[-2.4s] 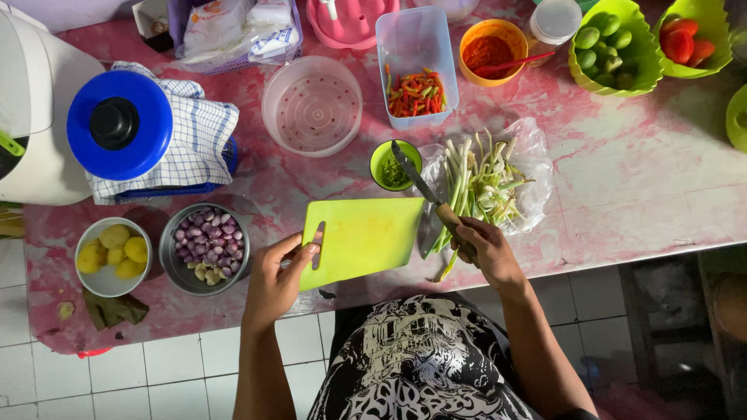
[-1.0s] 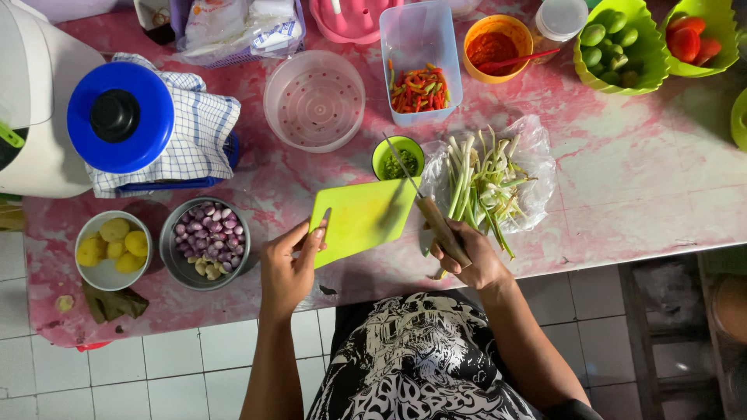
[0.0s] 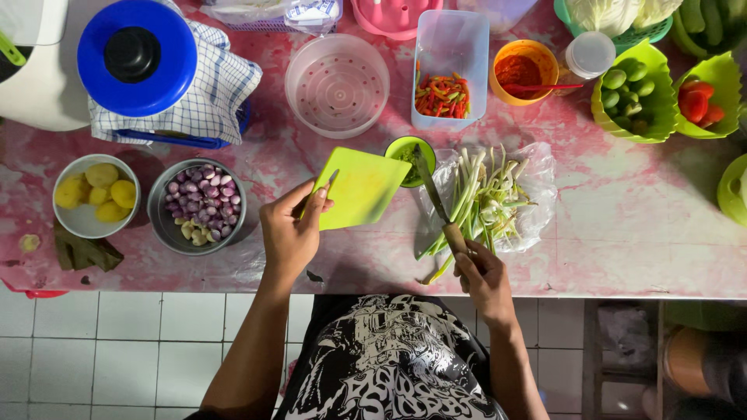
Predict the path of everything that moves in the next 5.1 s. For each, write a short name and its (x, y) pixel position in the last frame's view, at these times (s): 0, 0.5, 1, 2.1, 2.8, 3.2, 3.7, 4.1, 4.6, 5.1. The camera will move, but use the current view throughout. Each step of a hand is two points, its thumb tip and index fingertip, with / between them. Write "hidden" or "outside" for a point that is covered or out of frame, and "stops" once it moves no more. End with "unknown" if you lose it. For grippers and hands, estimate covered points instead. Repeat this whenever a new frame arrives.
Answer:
green plastic cutting board: (360, 189) (369, 192) (331, 207) (309, 209) (320, 231) stops
wooden-handled kitchen knife: (445, 218) (453, 213) (444, 215) (347, 205) (360, 231) stops
left hand: (322, 189)/(325, 177) (331, 197)/(330, 182) (281, 201)/(286, 193) (301, 220)/(288, 196) (313, 229)/(292, 199) (314, 230)/(293, 198) (316, 230)/(293, 202) (311, 212)/(293, 199) (382, 232)/(385, 221) (441, 248)/(453, 236)
right hand: (459, 255)/(456, 243) (463, 246)/(476, 226) (454, 249)/(464, 235) (367, 243)/(383, 225) (403, 198)/(404, 191) (403, 188)/(407, 189) (428, 172)/(432, 175) (427, 177)/(432, 177) (458, 265)/(465, 261) (478, 287)/(490, 283)

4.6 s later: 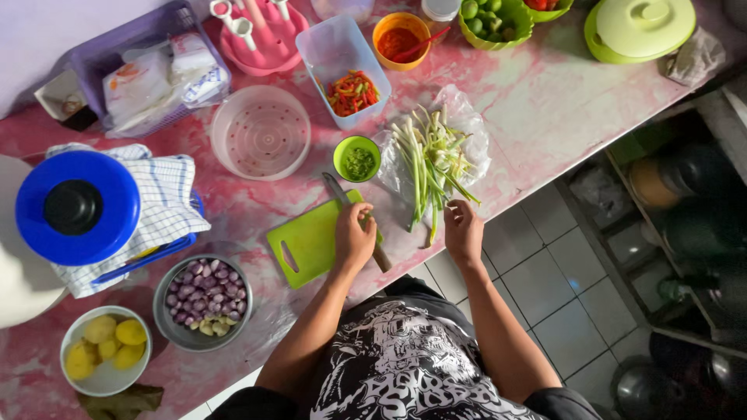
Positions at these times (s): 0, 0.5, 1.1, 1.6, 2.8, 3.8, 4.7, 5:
single spring onion stalk: hidden hidden hidden hidden hidden hidden (374, 186) (321, 223)
left hand: (371, 218)/(369, 207) (425, 206)/(429, 190) (429, 201)/(420, 188) (425, 192)/(421, 191) (405, 175)/(399, 178) (416, 190)/(406, 190) (380, 202)/(375, 193) (331, 230)/(324, 224)
right hand: (447, 210)/(450, 205) (472, 219)/(479, 211) (450, 211)/(452, 203) (433, 213)/(435, 199) (433, 208)/(428, 191) (430, 224)/(431, 198) (396, 206)/(391, 212) (362, 229)/(363, 217)

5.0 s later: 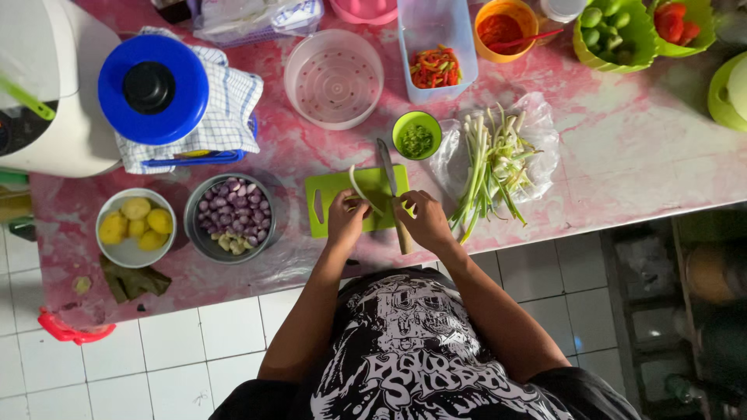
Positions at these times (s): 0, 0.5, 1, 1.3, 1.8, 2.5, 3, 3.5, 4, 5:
wooden-handled kitchen knife: (394, 196) (383, 186) (366, 224) (356, 226) (352, 223) (357, 226) stops
single spring onion stalk: (358, 190) (327, 201) (337, 203) hidden hidden hidden hidden hidden hidden hidden
left hand: (366, 200)/(361, 192) (331, 216)/(315, 190) (344, 196)/(341, 194) (353, 209)/(352, 201) (352, 203)/(353, 196) (347, 203)/(349, 196) (343, 206)/(346, 199) (347, 208)/(349, 200) (349, 207)/(351, 200) (349, 205)/(355, 198)
right hand: (397, 208)/(402, 198) (387, 212)/(401, 192) (379, 245)/(387, 236) (366, 246)/(376, 241) (360, 239)/(372, 239) (369, 263)/(380, 236) (362, 266)/(373, 240) (361, 269)/(375, 244) (363, 273)/(381, 236) (366, 269)/(379, 246)

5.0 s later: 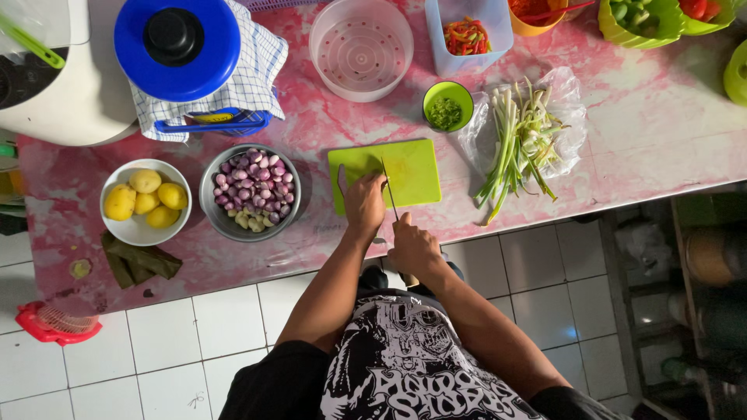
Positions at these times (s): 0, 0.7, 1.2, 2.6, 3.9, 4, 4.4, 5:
left hand: (379, 186)/(386, 179) (383, 186)/(387, 182) (382, 190)/(385, 183) (377, 192)/(379, 187) (379, 190)/(383, 189) (380, 188)/(382, 186) (381, 193)/(382, 187) (379, 195)/(379, 192)
right hand: (395, 252)/(407, 229) (395, 243)/(406, 226) (393, 248)/(402, 226) (390, 247)/(406, 218) (394, 245)/(407, 229) (394, 243)/(407, 224) (393, 251)/(407, 229) (399, 243)/(407, 213)

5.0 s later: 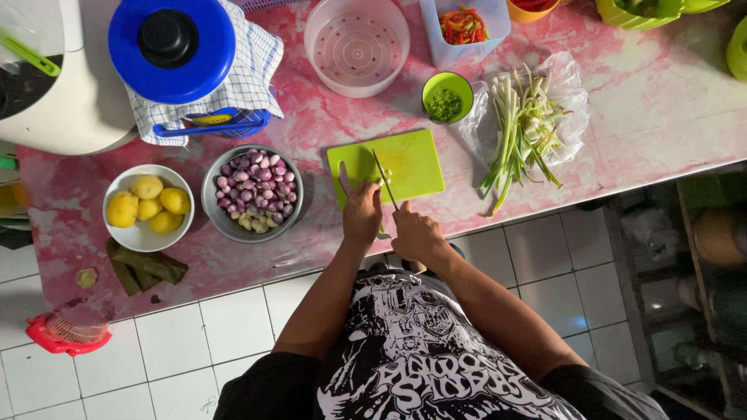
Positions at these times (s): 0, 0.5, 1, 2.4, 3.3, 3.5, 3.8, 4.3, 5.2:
wooden-handled kitchen knife: (393, 202) (393, 204) (394, 205) (394, 205) (393, 204) (391, 198) (392, 207) (390, 203) (410, 200)
right hand: (400, 240)/(407, 209) (396, 248)/(405, 222) (396, 242)/(409, 222) (402, 241)/(407, 220) (401, 241)/(406, 222) (403, 232)/(401, 212) (399, 246)/(403, 223) (395, 242)/(405, 218) (412, 235)/(424, 213)

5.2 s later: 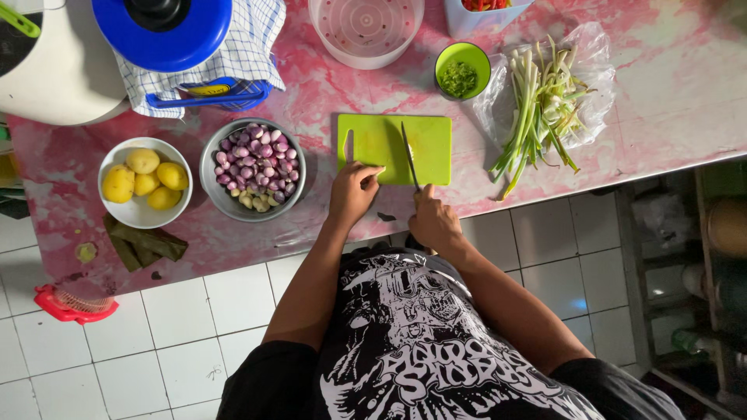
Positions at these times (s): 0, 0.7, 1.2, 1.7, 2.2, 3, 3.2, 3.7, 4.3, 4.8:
wooden-handled kitchen knife: (416, 181) (431, 178) (429, 178) (406, 178) (406, 181) (410, 185) (408, 175) (405, 178) stops
left hand: (375, 178)/(381, 168) (394, 162)/(394, 159) (396, 160)/(396, 155) (393, 161)/(397, 153) (392, 162)/(396, 155) (393, 161)/(395, 156) (391, 163)/(392, 158) (390, 164)/(391, 160) (390, 171)/(391, 156) (385, 178)/(391, 163)
right hand: (416, 217)/(429, 195) (425, 215)/(444, 192) (424, 210)/(441, 190) (403, 216)/(418, 193) (406, 222)/(423, 194) (410, 226)/(421, 204) (411, 217)/(424, 192) (409, 221)/(422, 195) (410, 222)/(422, 198) (411, 223)/(422, 202)

